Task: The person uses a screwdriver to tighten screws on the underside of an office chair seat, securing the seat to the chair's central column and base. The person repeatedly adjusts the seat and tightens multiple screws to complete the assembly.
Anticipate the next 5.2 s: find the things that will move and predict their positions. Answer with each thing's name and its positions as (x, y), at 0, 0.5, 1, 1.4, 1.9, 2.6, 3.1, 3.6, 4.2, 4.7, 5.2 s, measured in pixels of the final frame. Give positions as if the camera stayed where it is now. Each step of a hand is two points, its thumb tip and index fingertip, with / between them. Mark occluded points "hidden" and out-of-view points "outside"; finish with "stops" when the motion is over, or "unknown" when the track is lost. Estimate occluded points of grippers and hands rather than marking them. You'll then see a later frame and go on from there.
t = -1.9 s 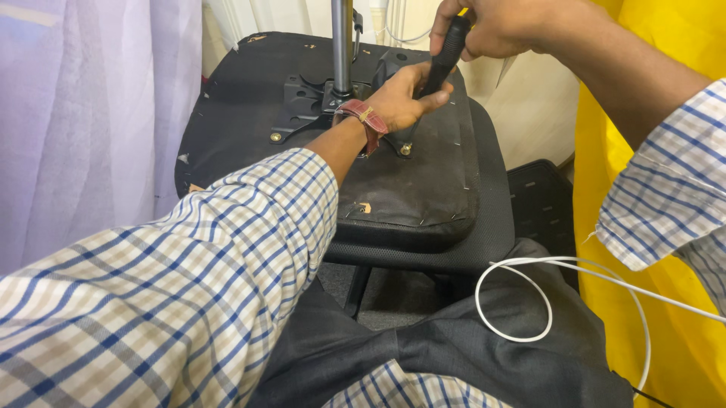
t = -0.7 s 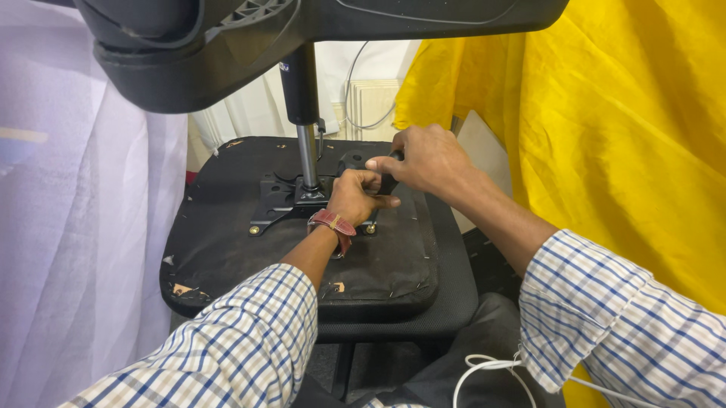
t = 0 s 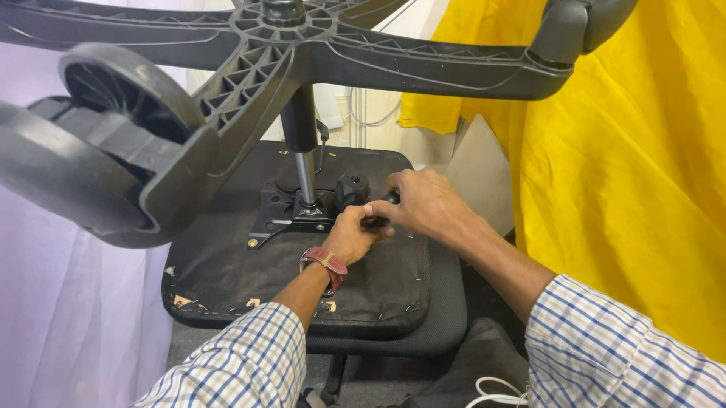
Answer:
black-handled screwdriver: (379, 218) (378, 214) (373, 207) (366, 210) (363, 214) (375, 214) (397, 228) (411, 270) (420, 264) (468, 266) (575, 276)
small brass screw: (358, 252) (358, 252) (358, 252) (358, 252) (358, 252) hidden hidden (371, 224) (384, 222) (424, 220) (526, 202)
left hand: (390, 231)/(383, 221) (385, 229)/(383, 215) (377, 224)/(381, 210) (377, 232)/(370, 205) (376, 231)/(367, 211) (366, 247)/(357, 221) (359, 248)/(357, 243) (369, 230)/(369, 225) (381, 224)/(382, 216) (420, 218)/(423, 213) (530, 210)/(534, 209)
right hand: (368, 210)/(395, 196) (372, 209)/(396, 192) (381, 211)/(366, 195) (365, 205)/(363, 189) (356, 188)/(369, 181) (372, 201)/(381, 180) (392, 190)/(403, 185) (376, 227)/(380, 223) (391, 224)/(398, 215) (435, 224)/(442, 214) (550, 216)/(565, 213)

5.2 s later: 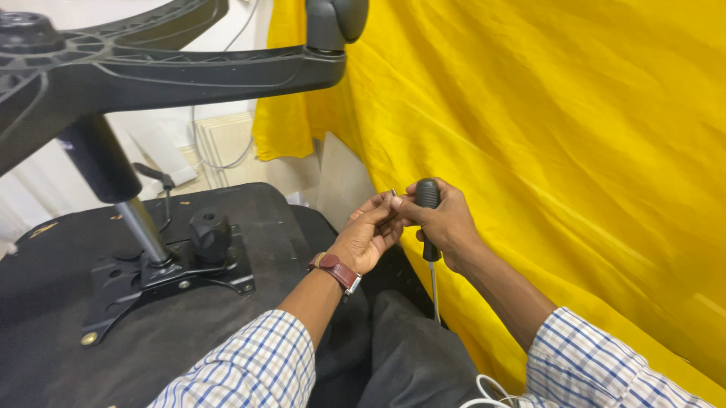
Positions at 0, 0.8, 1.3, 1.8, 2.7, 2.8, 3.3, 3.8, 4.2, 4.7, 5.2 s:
black-handled screwdriver: (431, 249) (615, 291) (664, 314) (581, 272) (328, 251) (308, 257) (261, 287) (281, 292) (286, 283) (308, 255) (243, 267)
black office chair seat with column and wheeled base: (161, 261) (161, 261) (161, 261) (161, 261) (161, 261) (161, 261) (161, 261) (156, 258) (146, 262) (156, 261) (146, 266)
small brass screw: (394, 194) (652, 233) hidden hidden hidden hidden hidden hidden hidden hidden hidden
left hand: (387, 200)/(392, 199) (653, 235)/(651, 247) (700, 272)/(700, 289) (610, 226)/(622, 234) (320, 209)/(331, 203) (297, 217)/(307, 211) (221, 269)/(225, 256) (206, 321)/(187, 299) (202, 326)/(187, 301) (237, 317)/(211, 299) (249, 319)/(217, 294)
right hand: (396, 202)/(410, 196) (664, 236)/(682, 248) outside (626, 221)/(636, 232) (312, 193)/(326, 197) (287, 201)/(300, 206) (204, 266)/(220, 256) (242, 331)/(218, 302) (247, 328)/(217, 306) (279, 297)/(247, 284) (240, 302)/(232, 294)

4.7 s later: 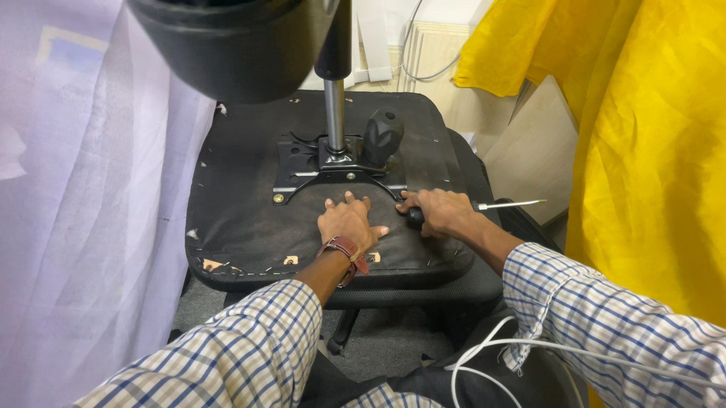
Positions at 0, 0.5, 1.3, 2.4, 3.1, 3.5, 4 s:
black-handled screwdriver: (472, 209) (415, 192) (383, 173) (401, 81) (442, 141) (403, 168) (376, 217)
left hand: (384, 233)/(365, 206) (395, 241)/(373, 205) (340, 139)/(352, 173) (371, 5)/(374, 87) (389, 147)/(392, 168) (361, 180)/(368, 182) (356, 184)/(349, 175)
right hand: (425, 234)/(399, 208) (399, 222)/(395, 212) (372, 189)/(377, 169) (390, 90)/(391, 32) (437, 83)/(459, 78) (428, 132)/(433, 138) (388, 244)/(392, 243)

